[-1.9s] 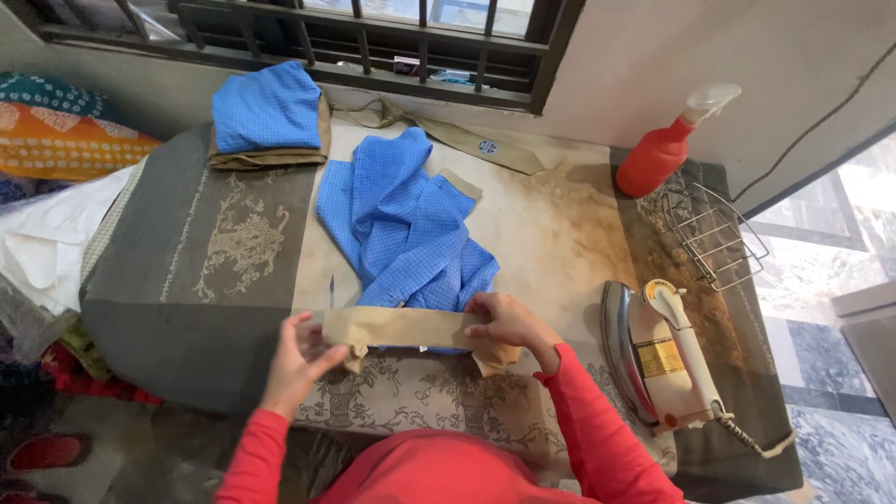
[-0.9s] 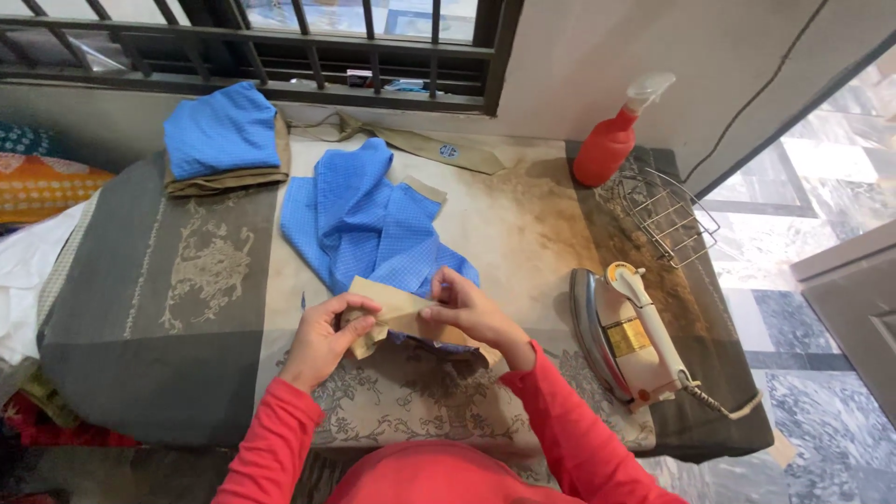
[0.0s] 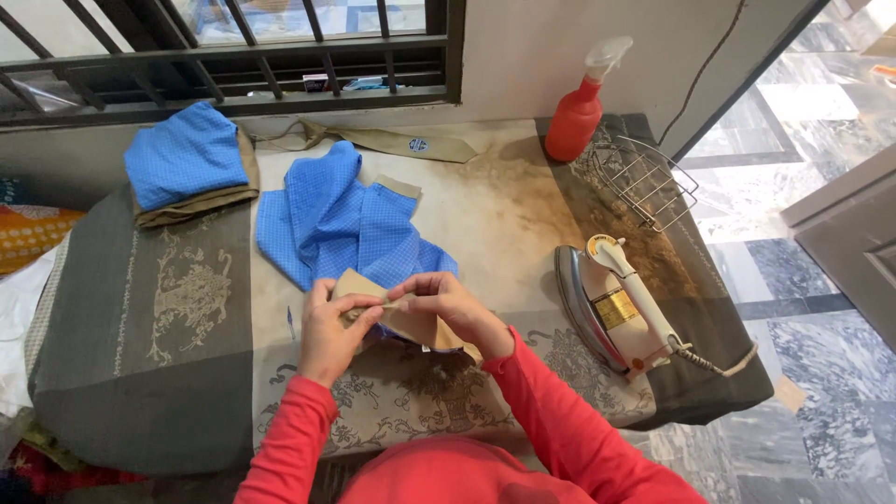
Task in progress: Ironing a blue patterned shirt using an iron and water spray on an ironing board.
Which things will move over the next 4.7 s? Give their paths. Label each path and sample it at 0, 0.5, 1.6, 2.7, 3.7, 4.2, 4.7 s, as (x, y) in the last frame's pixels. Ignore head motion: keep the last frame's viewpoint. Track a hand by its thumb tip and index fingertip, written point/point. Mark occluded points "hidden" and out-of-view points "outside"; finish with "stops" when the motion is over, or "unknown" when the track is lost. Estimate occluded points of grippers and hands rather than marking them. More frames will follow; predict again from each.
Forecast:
left hand: (380, 309)/(377, 300) (344, 306)/(348, 307) (344, 323)/(339, 323) (355, 313)/(346, 271) (376, 319)/(371, 290) (372, 310)/(367, 310) (384, 305)/(383, 304)
right hand: (401, 306)/(394, 295) (437, 340)/(432, 310) (412, 354)/(412, 324) (405, 313)/(411, 319) (397, 312)/(384, 314) (394, 317)/(389, 309) (396, 303)/(399, 316)

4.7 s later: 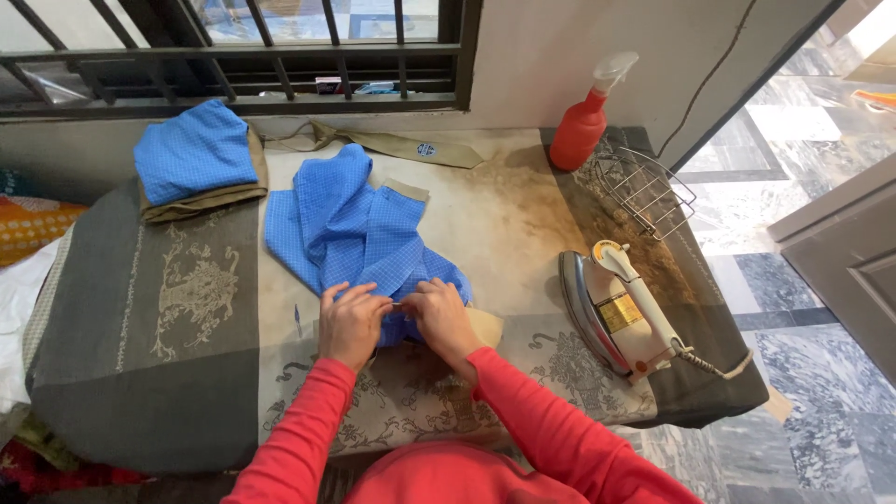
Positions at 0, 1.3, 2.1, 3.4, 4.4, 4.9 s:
blue checked shirt with khaki collar: (360, 241) (351, 239) (339, 248) (332, 285) (332, 233) (327, 241)
left hand: (392, 305)/(391, 304) (399, 282)/(398, 270) (313, 244)/(306, 239) (233, 230)/(233, 235) (355, 359)/(354, 350) (361, 352)/(352, 349)
right hand: (406, 303)/(408, 316) (435, 310)/(443, 302) (416, 289)/(413, 288) (361, 186)/(359, 186) (436, 334)/(433, 327) (594, 291)/(617, 269)

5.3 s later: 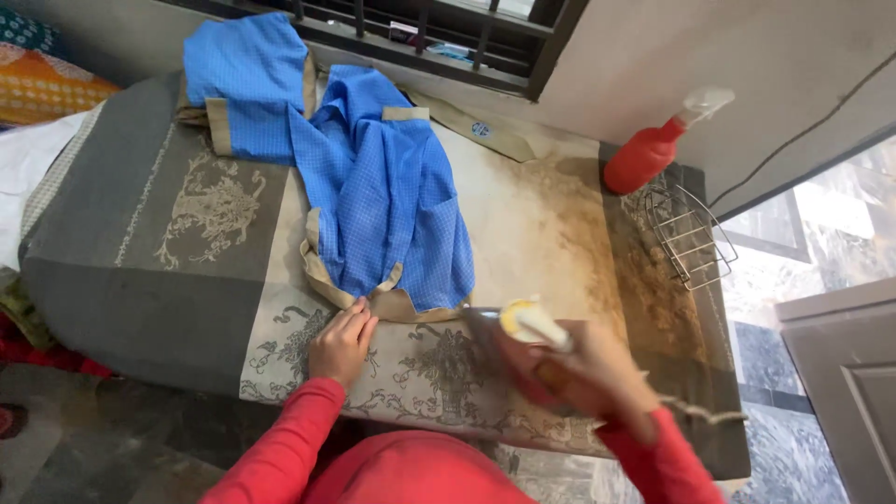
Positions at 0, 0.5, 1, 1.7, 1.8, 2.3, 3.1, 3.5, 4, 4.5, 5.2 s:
cream and steel clothes iron: (532, 360) (462, 352) (444, 343) (602, 406) (593, 403) (476, 366) (459, 364) (447, 353) (528, 389) (564, 356) (564, 356)
left hand: (377, 314)/(368, 310) (371, 314)/(366, 310) (364, 313)/(360, 310) (359, 321)/(358, 311) (359, 321)/(359, 310) (362, 318)/(360, 311) (361, 319)/(359, 314) (355, 314)/(339, 307) (377, 321)/(387, 300) (367, 317)/(369, 313) (370, 334)/(385, 314)
right hand: (531, 360)/(541, 344) (452, 350)/(469, 343) (436, 334)/(446, 323) (597, 384)/(604, 398) (583, 388)/(589, 397) (457, 350)/(476, 349) (434, 352)/(455, 356) (426, 346)/(442, 337) (522, 374)/(524, 359) (443, 331)/(464, 285) (553, 342)/(583, 323)

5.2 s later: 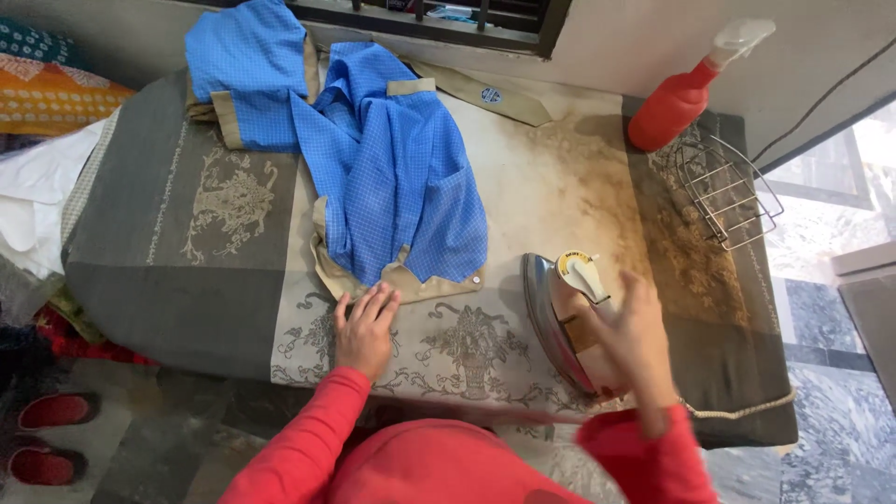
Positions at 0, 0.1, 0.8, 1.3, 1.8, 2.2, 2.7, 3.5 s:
cream and steel clothes iron: (577, 325) (580, 327) (433, 307) (413, 307) (444, 313) (597, 372) (629, 343) (629, 343)
left hand: (387, 316)/(399, 295) (387, 314)/(399, 296) (361, 301)/(359, 287) (355, 292)/(351, 285) (362, 300)/(354, 290) (367, 276)/(367, 283) (393, 268)/(394, 266) (403, 277)/(403, 267)
right hand: (570, 313)/(602, 292) (572, 315)/(592, 316) (429, 308)/(431, 288) (398, 305)/(410, 289) (427, 311)/(442, 295) (593, 350)/(601, 356) (416, 284)/(413, 237) (426, 268)/(426, 258)

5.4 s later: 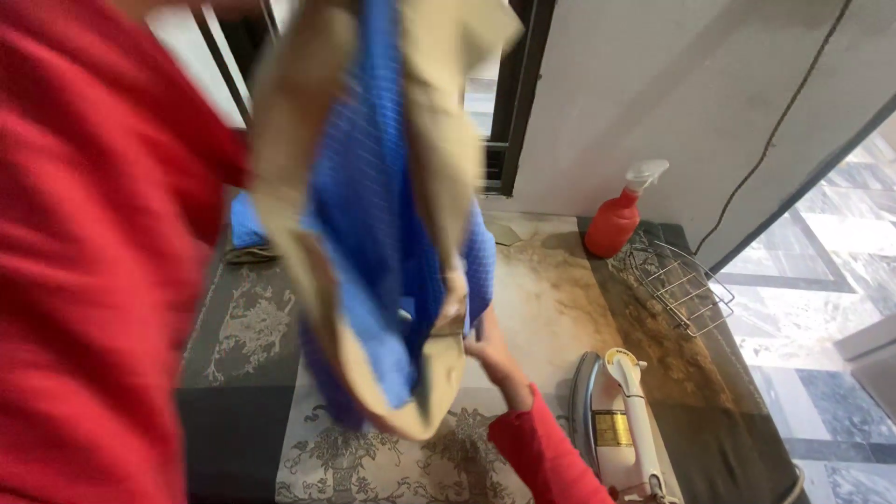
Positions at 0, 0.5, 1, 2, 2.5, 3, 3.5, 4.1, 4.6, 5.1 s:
blue checked shirt with khaki collar: (385, 238) (169, 294) (124, 253) (248, 321) (260, 339) stops
cream and steel clothes iron: (613, 424) (613, 424) (613, 424) (613, 424) (613, 424) (537, 405) (475, 419) (399, 331) (391, 380) (406, 312)
right hand: (445, 344)/(472, 281) (340, 334)/(321, 292) (443, 308)/(444, 270) (500, 406)/(508, 376) (571, 405)/(607, 378) (514, 393)/(519, 371) (461, 405)/(459, 386) (385, 304)/(398, 299) (366, 353)/(374, 351) (396, 297)/(399, 305)

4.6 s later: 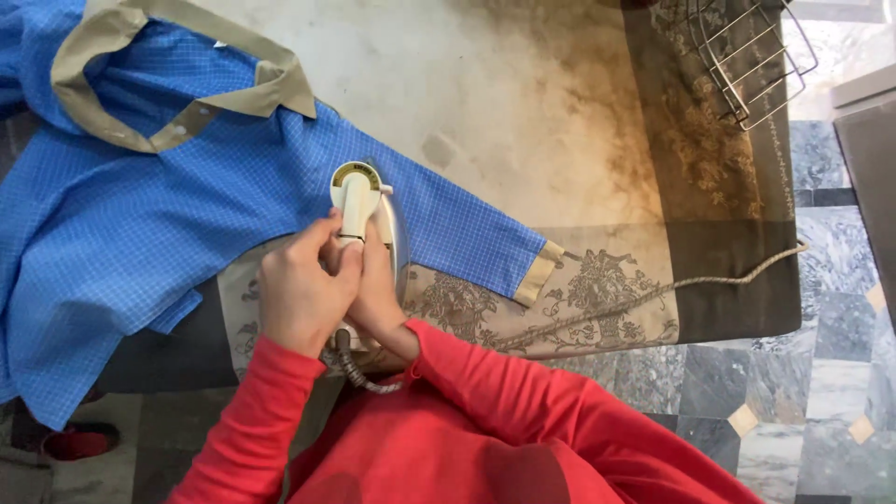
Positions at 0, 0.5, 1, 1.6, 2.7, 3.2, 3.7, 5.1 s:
cream and steel clothes iron: (364, 252) (371, 148) (441, 228) (514, 264) (533, 360) (572, 300) (577, 295) (507, 296)
left hand: (356, 246)/(342, 222) (370, 140)/(358, 119) (442, 218)/(429, 196) (528, 250)/(520, 227) (545, 359)/(570, 295) (606, 292)/(638, 251) (613, 290)/(652, 251) (520, 280)/(560, 235)
right hand: (322, 242)/(333, 231) (351, 135)/(358, 146) (418, 208)/(418, 210) (479, 242)/(488, 249) (577, 336)/(575, 330) (599, 288)/(581, 273) (605, 283)/(584, 280) (515, 275)/(494, 256)

